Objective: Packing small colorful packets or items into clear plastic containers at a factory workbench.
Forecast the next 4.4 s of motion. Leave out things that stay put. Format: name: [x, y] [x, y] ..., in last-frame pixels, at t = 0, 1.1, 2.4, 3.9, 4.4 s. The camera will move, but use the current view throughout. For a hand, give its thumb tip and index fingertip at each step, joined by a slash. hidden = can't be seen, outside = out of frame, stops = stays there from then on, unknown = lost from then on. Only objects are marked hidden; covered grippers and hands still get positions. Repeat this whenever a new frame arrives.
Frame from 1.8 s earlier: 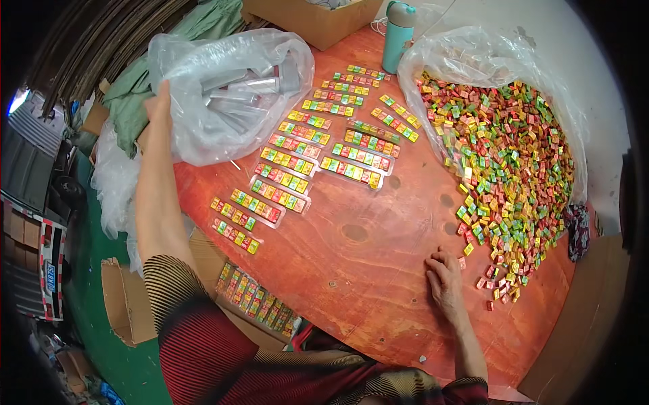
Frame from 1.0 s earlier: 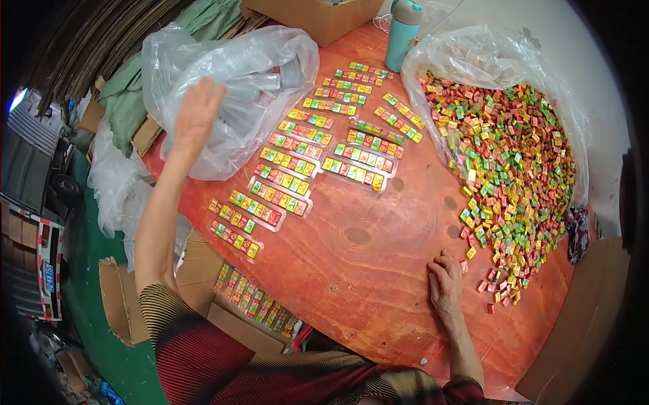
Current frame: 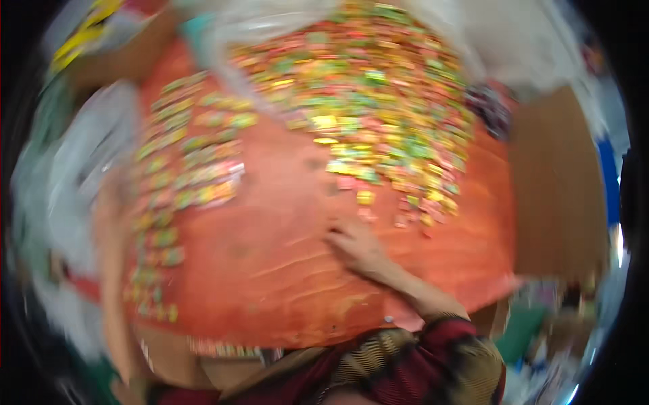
thick stack of clear plastic trays: hidden hidden hidden [99, 149] [311, 233]
left hand: [141, 201]/[120, 174] [119, 166]/[104, 139] [105, 178]/[94, 170] [108, 163]/[97, 138] [321, 249]/[320, 199]
right hand: [338, 248]/[333, 239] [361, 249]/[354, 241] [357, 247]/[351, 240] [350, 246]/[344, 236] [353, 246]/[345, 237]

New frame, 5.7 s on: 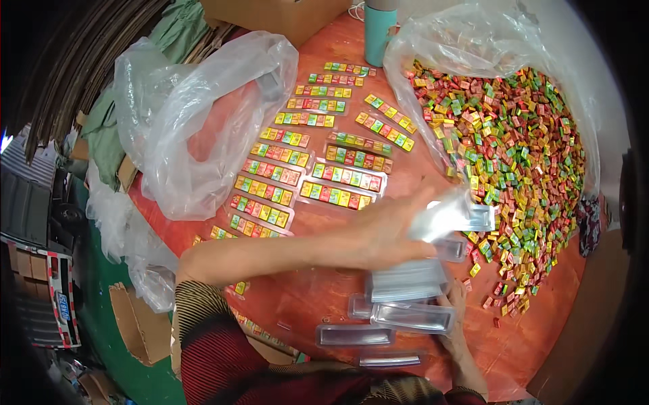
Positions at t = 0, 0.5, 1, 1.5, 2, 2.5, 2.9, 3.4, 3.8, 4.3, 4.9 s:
stack of clear plastic trays: [441, 215] [461, 183] stops
stack of narrow clear plastic containers: [269, 85] [300, 107] [342, 140] [395, 187] [487, 307] [494, 298] [472, 329] [479, 329] [488, 343] [504, 339] [520, 311]
left hand: [419, 235]/[413, 183] [327, 77]/[303, 77] [236, 83]/[232, 83] [330, 220]/[352, 196] [456, 334]/[463, 301] [476, 330]/[483, 295] [469, 349]/[482, 324] [474, 343]/[473, 328] [495, 356]/[498, 334] [512, 348]/[514, 325] [528, 316]/[528, 305]
right hand: [429, 307]/[435, 284] [420, 306]/[424, 288] [450, 320]/[454, 304] [499, 244]/[518, 232] [553, 215]/[559, 216] [532, 281]/[527, 265] [487, 331]/[488, 311] [477, 350]/[490, 334] [494, 356]/[500, 346] [504, 353]/[501, 351] [520, 329]/[514, 329]

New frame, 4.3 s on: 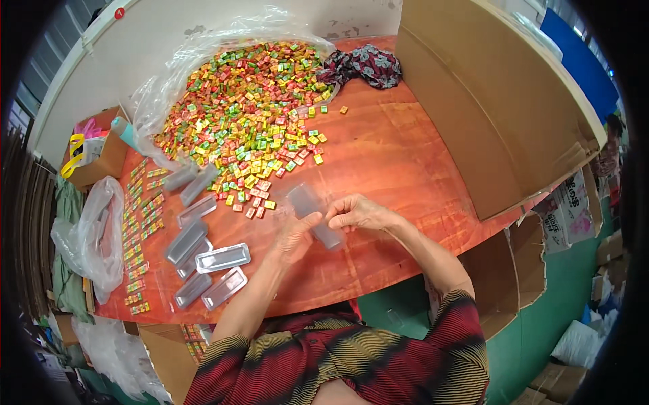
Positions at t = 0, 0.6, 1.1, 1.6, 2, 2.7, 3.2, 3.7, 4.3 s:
stack of narrow clear plastic containers: [314, 217] [314, 186] [295, 196] [277, 185] [296, 200] [301, 204] [305, 220] [300, 211] [302, 213]
left hand: [323, 215]/[318, 199] [317, 182]/[322, 176] [294, 192]/[304, 183] [281, 181]/[282, 173] [298, 198]/[296, 187] [306, 197]/[306, 182] [314, 217]/[312, 202] [307, 206]/[308, 198] [307, 206]/[311, 204]
right hand: [332, 224]/[331, 226] [330, 196]/[330, 202] [338, 121]/[348, 114] [286, 192]/[285, 185] [313, 197]/[316, 199] [319, 208]/[322, 209] [321, 225]/[322, 229] [346, 162]/[350, 152] [355, 184]/[354, 181]

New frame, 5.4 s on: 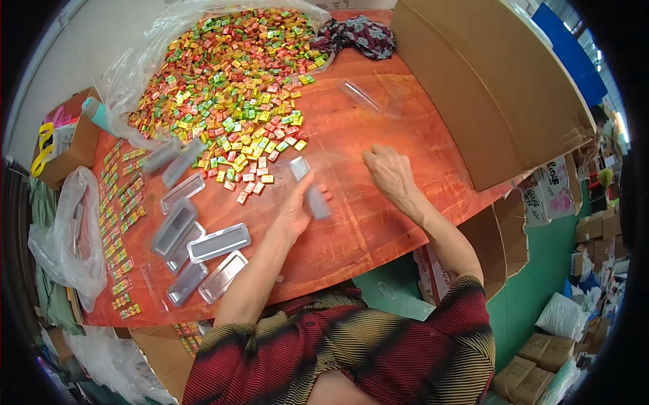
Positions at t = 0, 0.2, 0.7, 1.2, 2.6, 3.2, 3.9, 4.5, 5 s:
stack of narrow clear plastic containers: [309, 188] [319, 201] [329, 209] [330, 212] [327, 209] [324, 197] [330, 197] [336, 199] [349, 208]
left hand: [315, 176]/[317, 177] [322, 195]/[322, 188] [338, 204]/[338, 198] [340, 206]/[340, 195] [337, 205]/[336, 201] [334, 196]/[332, 190] [339, 195]/[338, 189] [348, 199]/[345, 191] [355, 207]/[357, 205]
right hand: [364, 169]/[368, 165] [338, 207]/[341, 203] [349, 222]/[353, 229] [345, 231]/[348, 233] [404, 216]/[404, 212] [354, 202]/[356, 207] [349, 209]/[351, 215] [354, 220]/[355, 220] [429, 183]/[436, 183]

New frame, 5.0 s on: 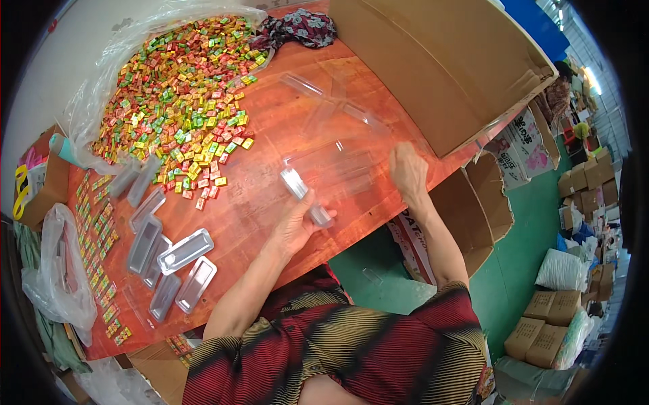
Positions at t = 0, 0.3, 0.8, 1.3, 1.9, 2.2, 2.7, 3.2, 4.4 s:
stack of narrow clear plastic containers: [305, 197] [303, 196] [294, 190] [292, 193] [287, 191] [275, 186] [258, 186] [281, 182] [292, 196]
left hand: [310, 194]/[314, 193] [313, 199]/[314, 193] [302, 189]/[304, 187] [302, 191]/[305, 187] [296, 190]/[298, 183] [283, 184]/[286, 178] [267, 181]/[277, 177] [289, 182]/[297, 172] [304, 199]/[309, 193]
right hand: [386, 158]/[394, 158] [324, 205]/[325, 202] [351, 146]/[354, 144] [306, 203]/[309, 206] [318, 193]/[321, 189] [298, 192]/[304, 198] [270, 188]/[276, 181] [299, 195]/[307, 200] [307, 213]/[311, 208]

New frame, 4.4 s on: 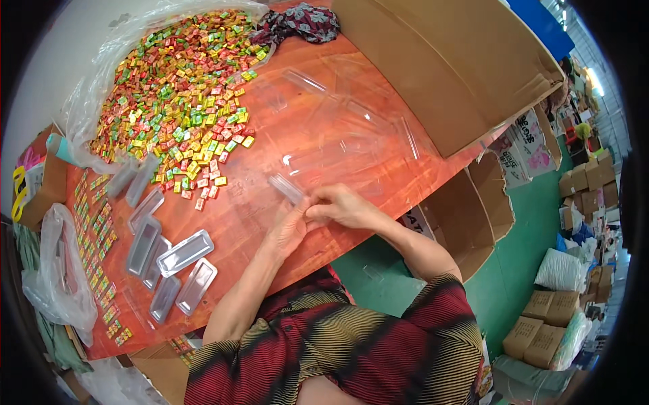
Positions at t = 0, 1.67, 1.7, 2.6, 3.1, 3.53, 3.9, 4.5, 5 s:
stack of narrow clear plastic containers: [295, 196] [288, 203] [290, 203] [290, 192] [292, 192] [282, 190] [291, 196] [286, 190] [286, 191]
left hand: [307, 199]/[312, 193] [297, 202]/[302, 198] [299, 202]/[304, 197] [293, 188]/[298, 184] [304, 195]/[304, 183] [300, 193]/[299, 183] [302, 195]/[304, 188] [297, 193]/[303, 181] [296, 188]/[303, 179]
right hand: [310, 214]/[314, 209] [344, 180]/[352, 176] [340, 186]/[346, 180] [355, 130]/[359, 129] [317, 207]/[319, 209] [312, 203]/[316, 192] [316, 181]/[321, 183] [304, 205]/[305, 209] [315, 180]/[318, 172]

